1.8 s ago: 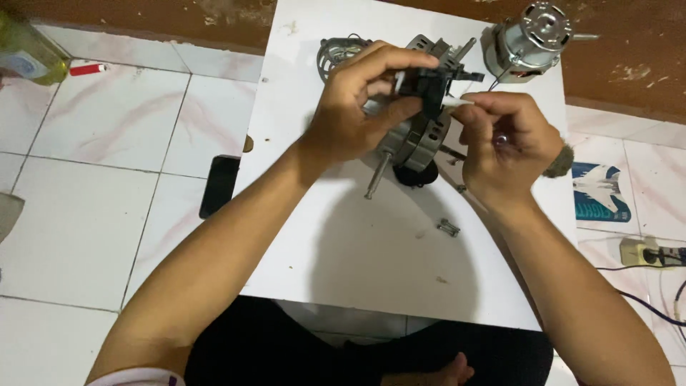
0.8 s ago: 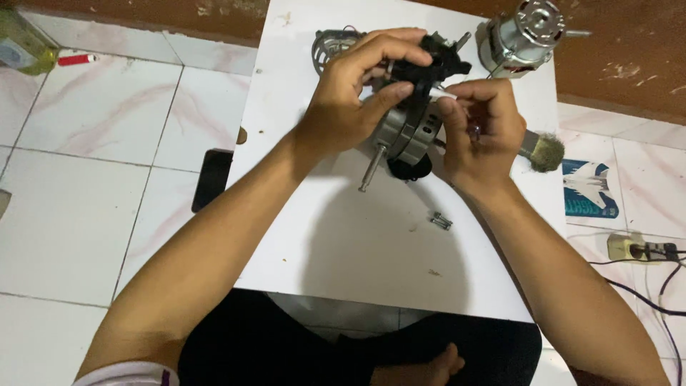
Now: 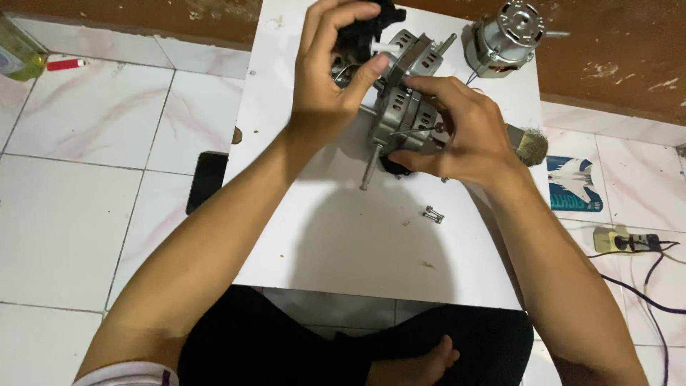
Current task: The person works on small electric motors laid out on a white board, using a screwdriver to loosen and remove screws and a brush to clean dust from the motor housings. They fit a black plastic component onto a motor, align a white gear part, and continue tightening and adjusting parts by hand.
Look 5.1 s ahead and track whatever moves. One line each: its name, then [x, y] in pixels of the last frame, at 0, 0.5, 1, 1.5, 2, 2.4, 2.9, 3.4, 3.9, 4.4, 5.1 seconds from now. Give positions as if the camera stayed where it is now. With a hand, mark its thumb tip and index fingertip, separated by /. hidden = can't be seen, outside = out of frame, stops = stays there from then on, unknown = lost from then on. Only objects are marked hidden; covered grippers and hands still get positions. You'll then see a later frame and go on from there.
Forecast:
black plastic gearbox housing: [362, 27] [368, 29] [362, 32] [353, 33] [359, 37] [370, 66] [382, 92] [388, 92] [403, 96] [397, 115] [397, 113]
silver fan motor with long shaft: [406, 118] [426, 116] [421, 120] [554, 72] [520, 86] [529, 82] stops
white plastic gear with shaft: [382, 48] [386, 49] [382, 46] hidden hidden hidden [390, 109] [408, 105] [423, 101] [422, 107] [421, 116]
red-handled screwdriver: [439, 129] hidden hidden hidden hidden [571, 95] [537, 105] [502, 115] [466, 125] [464, 143] [458, 139]
left hand: [387, 60]/[375, 13] [390, 63]/[379, 15] [386, 57]/[374, 13] [377, 51]/[365, 19] [380, 56]/[372, 23] [389, 82]/[384, 47] [386, 90]/[394, 80] [392, 89]/[402, 80] [413, 135]/[416, 72] [406, 142]/[410, 96] [405, 101]/[419, 82]
right hand: [402, 159]/[410, 82] [413, 151]/[436, 85] [413, 162]/[430, 85] [513, 93]/[587, 25] [486, 100]/[539, 54] [543, 85]/[560, 79] [420, 114]/[435, 144] [402, 114]/[408, 102] [431, 102]/[437, 102] [427, 121]/[435, 129] [417, 118]/[431, 113]

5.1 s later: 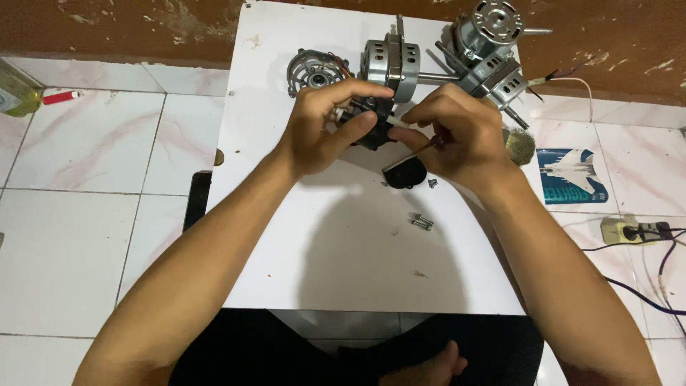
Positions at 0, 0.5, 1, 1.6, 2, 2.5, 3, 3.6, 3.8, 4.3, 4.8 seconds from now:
black plastic gearbox housing: [370, 121] [371, 111] [381, 108] [383, 106] [383, 103] [381, 104] [377, 115] stops
white plastic gear with shaft: [394, 122] [401, 114] [405, 113] [407, 110] [407, 110] [404, 111] [398, 117] stops
red-handled screwdriver: [434, 143] [435, 135] [442, 134] [449, 135] [453, 132] [447, 131] [442, 133] [437, 135] [443, 133] [442, 131] [436, 137]
left hand: [375, 109]/[390, 89] [384, 127]/[388, 89] [396, 144]/[388, 69] [398, 137]/[393, 61] [394, 136]/[392, 64] [392, 134]/[393, 68] [393, 137]/[396, 88] stops
right hand: [392, 124]/[404, 119] [396, 115]/[413, 112] [405, 113]/[418, 114] [414, 108]/[415, 110] [420, 102]/[421, 118] [418, 100]/[416, 116] [411, 109]/[414, 124] [408, 116]/[410, 111] [408, 111]/[414, 122] [407, 113]/[415, 119] [405, 122]/[413, 112]

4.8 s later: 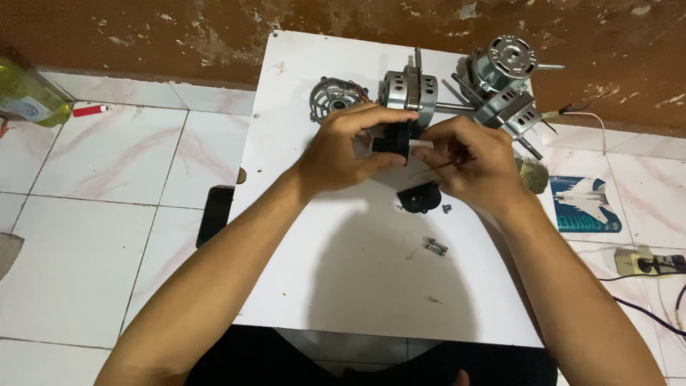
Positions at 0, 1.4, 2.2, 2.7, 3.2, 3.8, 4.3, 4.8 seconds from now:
black plastic gearbox housing: [394, 140] [374, 114] [361, 112] [384, 119] [393, 129] [394, 127] [397, 125] [398, 118]
black plastic gearbox cover: [419, 197] [417, 198] [419, 198] [440, 145] [425, 131] [410, 129] [407, 128] [404, 122]
white plastic gear with shaft: [417, 143] [380, 110] [361, 106] [387, 115] [404, 129] [423, 131] [414, 131] [402, 126]
red-handled screwdriver: [450, 163] [430, 194] [433, 185] [471, 159] [462, 160] [454, 161] [444, 164] [457, 151]
left hand: [409, 160]/[415, 114] [368, 111]/[395, 82] [344, 113]/[380, 76] [374, 122]/[398, 90] [395, 137]/[413, 103] [396, 137]/[415, 97] [402, 138]/[413, 94] [390, 130]/[406, 91]
right hand: [420, 147]/[428, 139] [410, 216]/[407, 201] [429, 215]/[411, 190] [449, 162]/[449, 130] [420, 133]/[435, 111] [412, 140]/[424, 117] [398, 150]/[414, 111] [419, 139]/[416, 113]

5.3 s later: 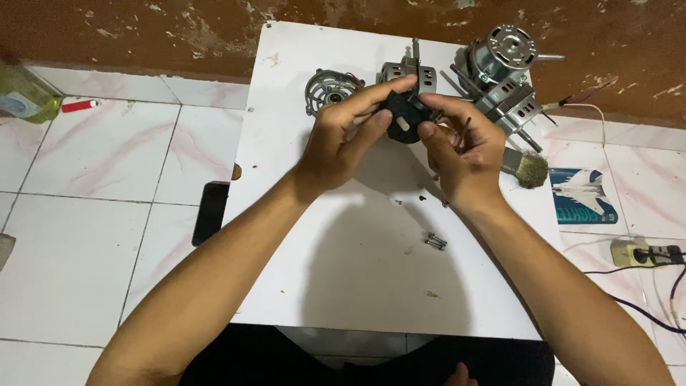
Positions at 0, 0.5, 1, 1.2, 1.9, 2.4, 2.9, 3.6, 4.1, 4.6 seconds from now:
black plastic gearbox housing: [401, 114] [405, 110] [405, 115] [403, 117] [383, 104] [373, 92] [379, 94] [381, 98] [381, 105] [397, 133]
black plastic gearbox cover: [406, 118] [408, 114] [408, 118] [406, 121] [388, 107] [379, 92] [384, 95] [386, 99] [392, 107] [411, 138]
white plastic gear with shaft: [403, 123] [401, 116] [398, 125] [397, 126] [386, 111] [382, 92] [384, 95] [385, 99] [401, 112] [416, 141]
red-handled screwdriver: [461, 135] [465, 129] [460, 133] [460, 136] [470, 139] [422, 193] [410, 189] [403, 190] [449, 159] [467, 137]
small metal screw: [399, 202] [399, 202] [399, 202] [399, 202] [399, 202] [397, 200] [396, 198] [395, 196] [410, 161] [428, 122]
left hand: [388, 117]/[408, 84] [400, 135]/[407, 76] [401, 136]/[414, 86] [401, 132]/[413, 85] [396, 125]/[367, 62] [374, 107]/[369, 66] [377, 115]/[373, 60] [380, 116]/[375, 68] [396, 124]/[390, 80] [407, 147]/[414, 115]
right hand: [423, 130]/[427, 102] [428, 123]/[431, 96] [421, 131]/[424, 103] [422, 128]/[426, 96] [439, 121]/[446, 123] [412, 209]/[400, 205] [414, 200]/[400, 198] [409, 205]/[399, 197] [422, 174]/[418, 166] [426, 122]/[432, 120]

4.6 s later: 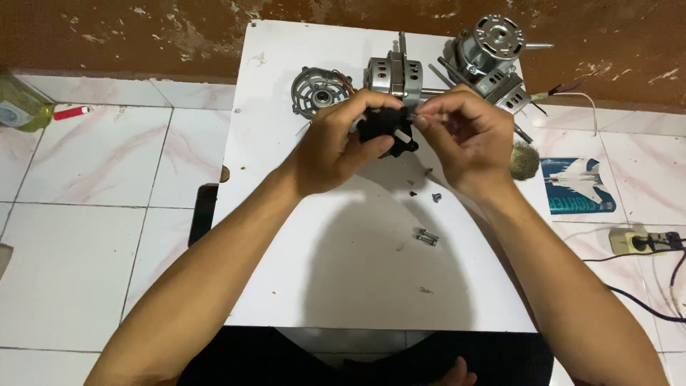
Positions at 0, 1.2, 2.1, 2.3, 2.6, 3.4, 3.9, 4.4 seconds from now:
black plastic gearbox housing: [383, 129] [382, 129] [375, 121] [350, 103] [351, 103] [355, 105] [350, 94] [352, 95]
black plastic gearbox cover: [398, 133] [396, 130] [385, 120] [363, 102] [364, 101] [367, 104] [362, 92] [363, 93]
white plastic gear with shaft: [402, 136] hidden hidden [377, 101] [377, 102] [382, 106] [376, 96] [376, 99]
red-handled screwdriver: [456, 130] [448, 136] [451, 132] [458, 107] [431, 99] [432, 98] [450, 85] [448, 89]
left hand: [393, 142]/[399, 110] [402, 154]/[395, 114] [393, 137]/[392, 99] [383, 119]/[368, 78] [383, 118]/[370, 76] [385, 122]/[372, 79] [382, 117]/[373, 70] [369, 106]/[373, 63]
right hand: [414, 116]/[419, 113] [407, 120]/[411, 120] [426, 123]/[440, 104] [446, 104]/[449, 99] [433, 103]/[428, 91] [438, 99]/[438, 95] [460, 88]/[471, 73] [464, 85]/[463, 86]

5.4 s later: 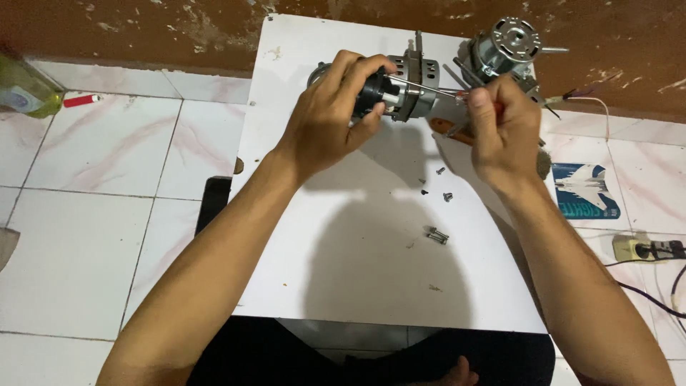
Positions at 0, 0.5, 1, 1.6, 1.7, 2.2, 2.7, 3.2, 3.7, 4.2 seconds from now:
black plastic gearbox housing: [369, 93] [366, 86] [373, 95] [374, 99] [372, 98] [368, 102] [375, 107] [370, 103] [367, 106] [376, 111]
black plastic gearbox cover: [378, 91] [375, 84] [383, 94] [383, 98] [382, 98] [378, 103] [385, 110] [379, 110] [377, 114] [385, 118]
red-handled screwdriver: [459, 95] [447, 101] [455, 103] [430, 116] [430, 116] [409, 124] [410, 128] [407, 121] [404, 123] [406, 128]
left hand: [382, 97]/[390, 65] [374, 97]/[385, 61] [385, 100]/[392, 72] [384, 106]/[397, 74] [386, 108]/[394, 76] [375, 94]/[383, 91] [378, 97]/[386, 93] [372, 107]/[380, 91] [372, 105]/[385, 97] [383, 106]/[390, 102]
right hand: [475, 93]/[479, 117] [459, 102]/[460, 134] [476, 86]/[469, 132] [439, 113]/[424, 132] [426, 123]/[433, 122] [424, 120]/[410, 143] [423, 131]/[415, 138] [418, 125]/[419, 133] [415, 133]/[414, 127] [414, 137]/[409, 129]

